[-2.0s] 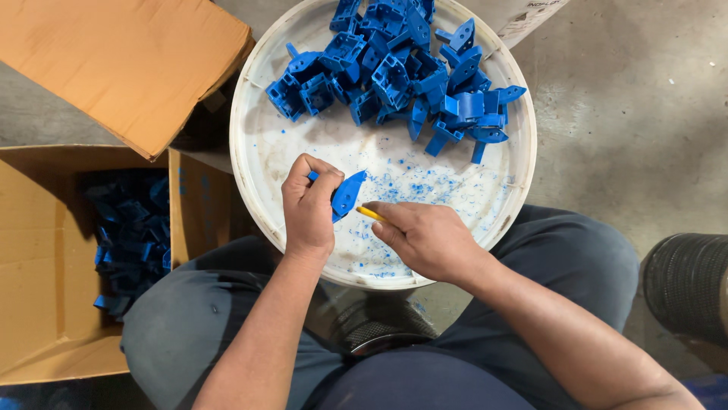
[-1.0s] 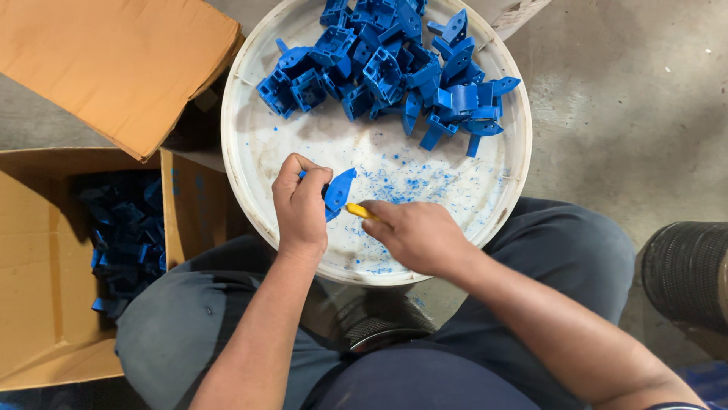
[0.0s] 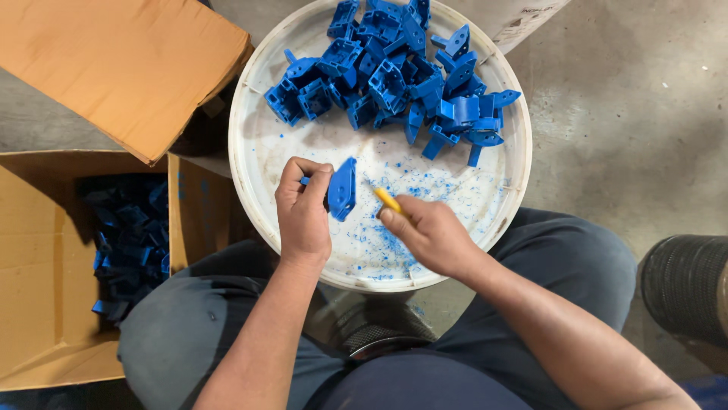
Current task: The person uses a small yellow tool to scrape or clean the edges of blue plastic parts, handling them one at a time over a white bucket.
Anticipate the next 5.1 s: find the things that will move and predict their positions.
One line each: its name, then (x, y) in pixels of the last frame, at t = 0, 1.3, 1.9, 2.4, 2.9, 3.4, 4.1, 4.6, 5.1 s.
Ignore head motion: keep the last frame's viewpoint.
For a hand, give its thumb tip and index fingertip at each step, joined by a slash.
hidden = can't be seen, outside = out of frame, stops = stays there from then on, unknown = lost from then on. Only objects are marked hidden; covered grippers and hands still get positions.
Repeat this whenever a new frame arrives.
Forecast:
blue plastic part: (340, 189) (359, 221) (356, 216) (355, 211) (358, 213) (357, 209) stops
yellow utility knife: (388, 200) (378, 231) (375, 230) (377, 220) (379, 215) (379, 209) (384, 218) stops
left hand: (326, 168)/(325, 178) (379, 261)/(379, 213) (381, 252)/(377, 210) (386, 238)/(373, 202) (395, 230)/(373, 199) (400, 225)/(368, 193) (384, 238)/(369, 201) stops
right hand: (382, 218)/(388, 225) (387, 242)/(388, 222) (386, 240)/(388, 220) (389, 231)/(389, 212) (394, 227)/(386, 206) (390, 223)/(383, 208) stops

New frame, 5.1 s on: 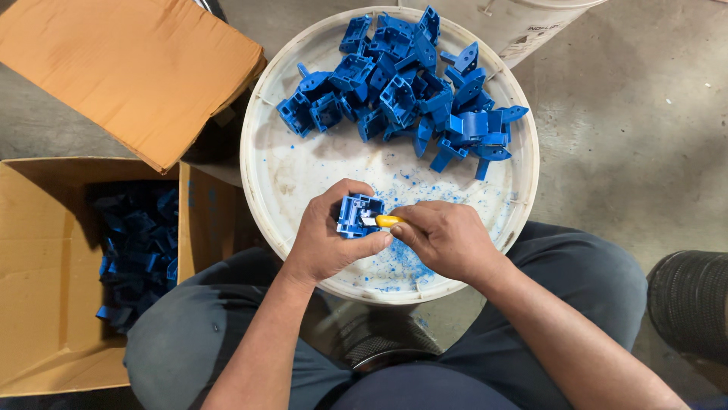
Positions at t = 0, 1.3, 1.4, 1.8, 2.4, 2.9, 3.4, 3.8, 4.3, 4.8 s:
yellow utility knife: (388, 221) (389, 217) (388, 218) (389, 218) (385, 216) (387, 211) (383, 214) (381, 219) (390, 206) (390, 216)
left hand: (390, 243)/(376, 204) (383, 236)/(373, 202) (383, 236)/(373, 202) (381, 235)/(373, 201) (388, 237)/(372, 202) (398, 228)/(372, 198) (405, 233)/(374, 198) (401, 229)/(375, 205) (398, 223)/(372, 196) (394, 230)/(372, 197)
right hand: (394, 230)/(394, 216) (396, 220)/(404, 225) (396, 220)/(404, 226) (395, 221)/(401, 223) (392, 225)/(388, 206) (395, 214)/(398, 224) (394, 216)/(397, 225) (392, 226)/(398, 233) (397, 219)/(396, 225) (397, 228)/(389, 208)

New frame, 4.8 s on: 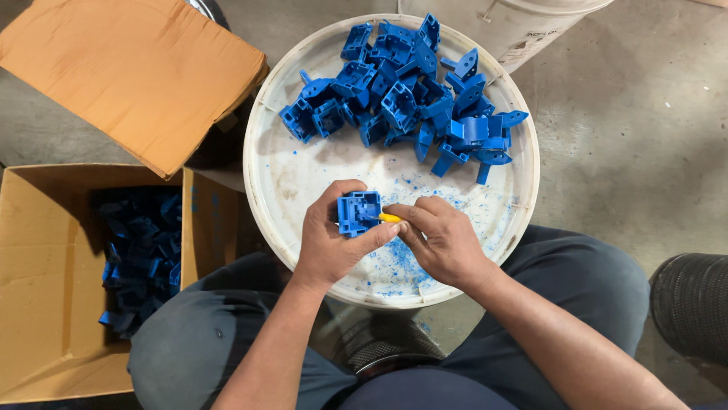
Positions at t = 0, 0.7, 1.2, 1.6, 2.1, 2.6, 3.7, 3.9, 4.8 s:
yellow utility knife: (390, 218) (388, 220) (388, 220) (388, 220) (387, 221) (387, 221) (382, 226) (379, 235) (377, 238)
left hand: (394, 231)/(371, 198) (394, 238)/(377, 204) (394, 237)/(376, 202) (394, 237)/(376, 204) (396, 236)/(377, 203) (395, 235)/(376, 203) (388, 242)/(375, 207) (385, 248)/(375, 212) (381, 254)/(373, 215)
right hand: (396, 229)/(389, 210) (396, 230)/(392, 209) (397, 231)/(391, 210) (397, 231)/(391, 211) (396, 232)/(390, 211) (396, 233)/(390, 210) (391, 231)/(395, 238) (389, 239)/(392, 244) (385, 250)/(384, 232)

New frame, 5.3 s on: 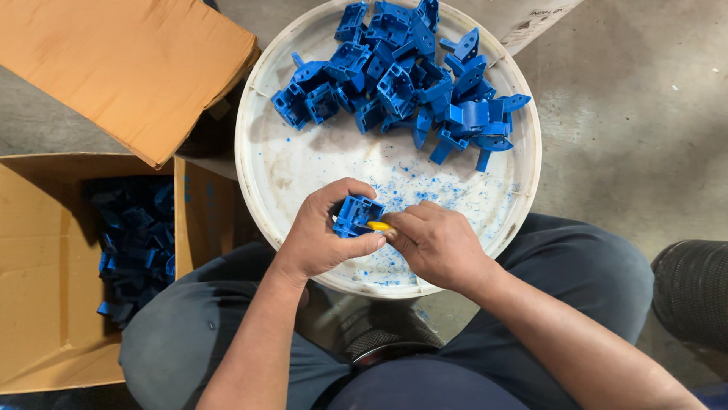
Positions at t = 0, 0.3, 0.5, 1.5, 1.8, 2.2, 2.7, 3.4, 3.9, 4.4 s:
left hand: (380, 243)/(373, 205) (382, 247)/(375, 209) (382, 248)/(377, 209) (386, 245)/(378, 205) (386, 243)/(375, 205) (391, 242)/(377, 207) (390, 254)/(376, 208) stops

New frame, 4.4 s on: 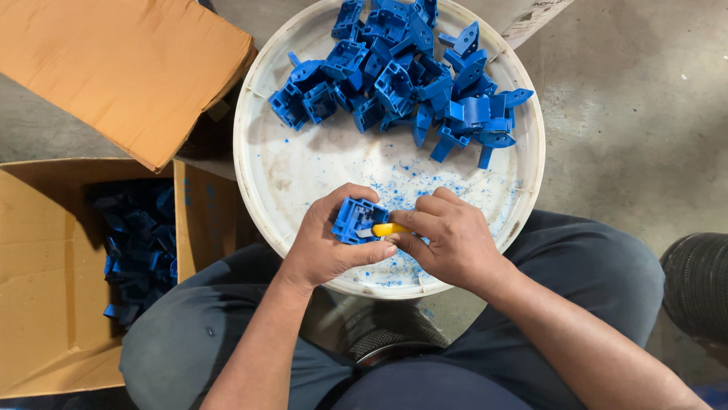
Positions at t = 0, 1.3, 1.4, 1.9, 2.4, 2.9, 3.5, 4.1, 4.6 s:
right hand: (397, 241)/(394, 218) (394, 235)/(394, 219) (394, 238)/(396, 221) (393, 239)/(394, 218) (396, 237)/(394, 216) (393, 230)/(391, 213) stops

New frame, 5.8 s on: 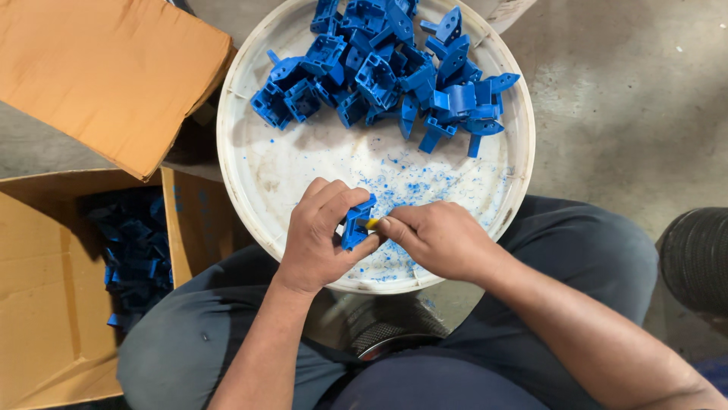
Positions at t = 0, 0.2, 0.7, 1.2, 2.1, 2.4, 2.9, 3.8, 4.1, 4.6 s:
blue plastic part: (357, 222) (359, 223) (351, 214) (345, 207) (347, 205) (348, 207) (337, 206) (391, 221) (389, 208) (388, 227)
yellow utility knife: (373, 223) (374, 227) (384, 211) (376, 211) (376, 209) (379, 209) (387, 190) (427, 201) (445, 201) (444, 219)
left hand: (376, 240)/(370, 200) (382, 243)/(373, 201) (391, 243)/(359, 192) (390, 229)/(354, 192) (391, 226)/(357, 191) (388, 233)/(357, 197) (380, 227)/(333, 183) (400, 257)/(378, 202) (355, 224)/(364, 190) (385, 214)/(385, 198)
right hand: (383, 226)/(392, 235) (383, 225)/(382, 238) (392, 215)/(398, 213) (387, 222)/(379, 199) (388, 219)/(383, 206) (387, 214)/(391, 215) (396, 198)/(399, 197) (405, 222)/(399, 196) (417, 225)/(416, 193) (452, 229)/(433, 215)

